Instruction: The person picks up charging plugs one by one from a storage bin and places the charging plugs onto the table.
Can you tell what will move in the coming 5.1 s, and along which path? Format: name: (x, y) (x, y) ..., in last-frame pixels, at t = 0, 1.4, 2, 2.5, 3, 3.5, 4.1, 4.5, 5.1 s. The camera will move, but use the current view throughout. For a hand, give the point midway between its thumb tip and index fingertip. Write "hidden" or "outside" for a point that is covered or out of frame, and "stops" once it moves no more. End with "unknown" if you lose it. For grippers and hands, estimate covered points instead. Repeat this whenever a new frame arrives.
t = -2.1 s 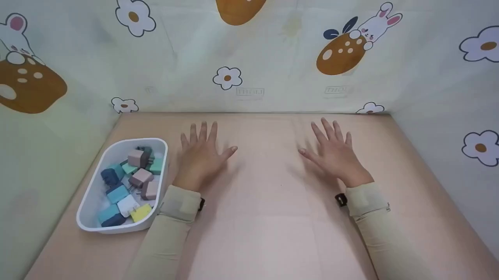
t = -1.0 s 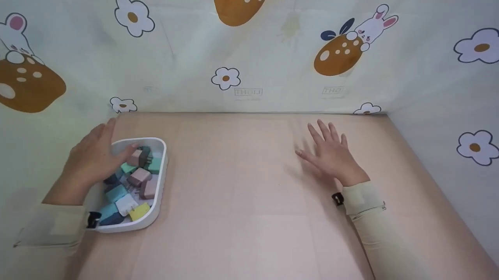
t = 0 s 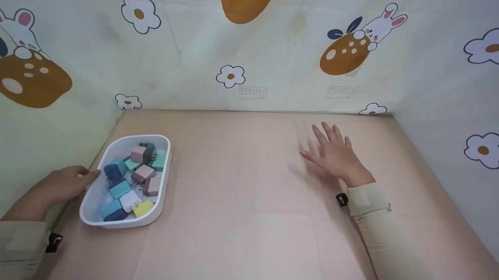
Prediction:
white plastic storage bin: (128, 181) hidden (158, 164) (185, 156) (212, 150) (232, 149) (241, 148) stops

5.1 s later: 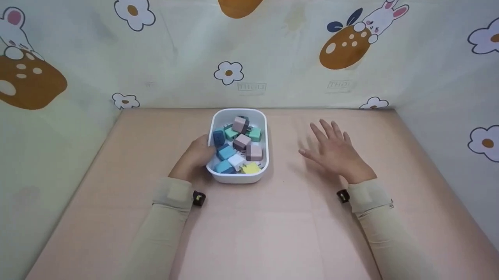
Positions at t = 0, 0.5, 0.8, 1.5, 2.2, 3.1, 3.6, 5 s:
pink charging plug: (240, 124) (240, 124) (240, 124) (240, 124) hidden hidden (237, 135) (284, 124)
right hand: (303, 138) (300, 137) (278, 130) (243, 125) (234, 133) (236, 143) (235, 141) (281, 127)

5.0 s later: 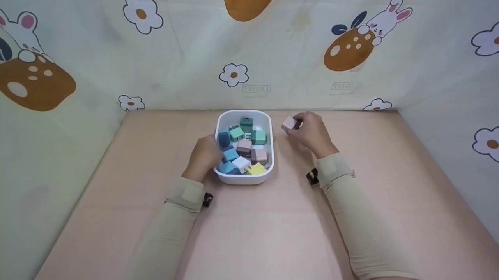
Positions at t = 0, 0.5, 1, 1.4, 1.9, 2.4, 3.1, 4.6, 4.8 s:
pink charging plug: (290, 124) (293, 129) (293, 131) (291, 138) stops
right hand: (286, 128) (289, 133) (289, 134) (286, 142) (288, 143) (290, 146) (290, 145) (291, 132) (288, 129)

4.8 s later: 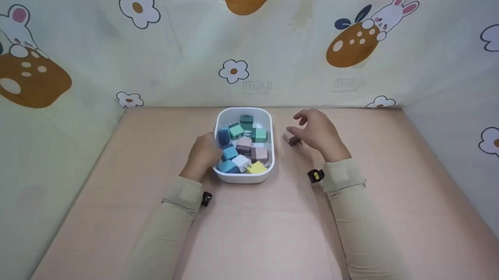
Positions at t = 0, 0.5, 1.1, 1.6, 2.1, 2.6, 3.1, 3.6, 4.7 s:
pink charging plug: (260, 155) (260, 155) (260, 155) hidden hidden hidden hidden hidden (264, 124)
right hand: (289, 127) (270, 132) (249, 151) (248, 156) (248, 155) (251, 155) (250, 154) (248, 151) (260, 125)

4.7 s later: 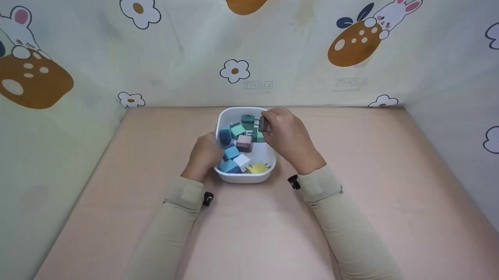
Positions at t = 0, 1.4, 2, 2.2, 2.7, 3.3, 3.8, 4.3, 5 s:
pink charging plug: (265, 124) (302, 104) (308, 109) (310, 112) (309, 121) (310, 126) (311, 128) (312, 130) (312, 133)
right hand: (261, 125) (297, 104) (304, 110) (305, 112) (306, 119) (307, 124) (308, 127) (308, 131) (309, 132)

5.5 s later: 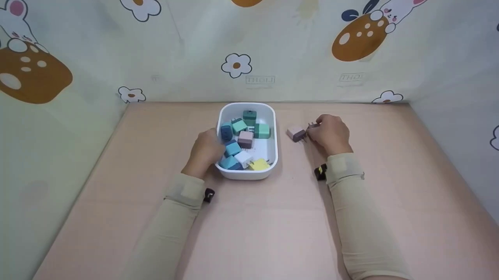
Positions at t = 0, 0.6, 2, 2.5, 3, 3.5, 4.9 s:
right hand: (311, 129) (312, 129) (313, 128) (314, 127) (310, 117) (304, 111) (255, 126)

